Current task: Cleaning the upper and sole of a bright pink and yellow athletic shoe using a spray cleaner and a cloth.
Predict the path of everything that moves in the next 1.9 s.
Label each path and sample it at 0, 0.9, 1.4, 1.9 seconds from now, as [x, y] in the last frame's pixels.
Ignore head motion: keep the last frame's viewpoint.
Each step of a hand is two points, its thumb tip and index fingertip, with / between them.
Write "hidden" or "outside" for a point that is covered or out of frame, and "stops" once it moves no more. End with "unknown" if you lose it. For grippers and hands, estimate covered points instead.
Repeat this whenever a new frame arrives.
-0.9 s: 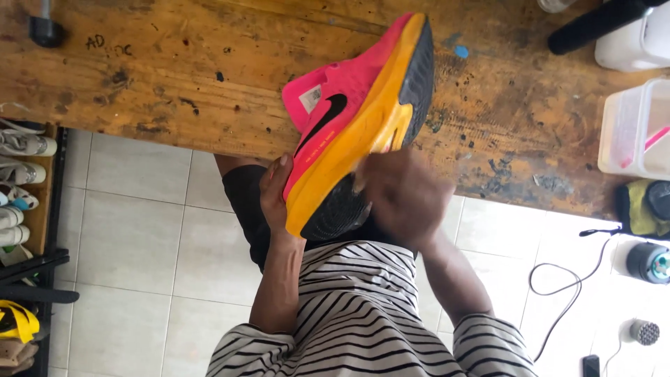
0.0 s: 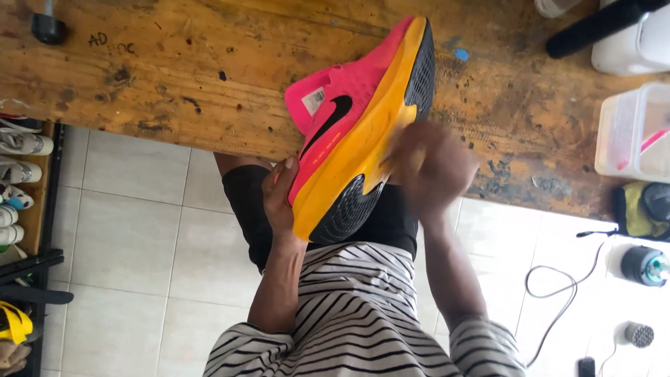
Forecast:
pink and yellow athletic shoe: [361, 128] [356, 117] stops
left hand: [293, 160]/[303, 149] [289, 131]/[300, 137] [296, 139]/[306, 132] [275, 151]/[291, 130]
right hand: [413, 134]/[404, 139] [406, 139]/[402, 146] [403, 143]/[399, 150] [404, 145]/[396, 153]

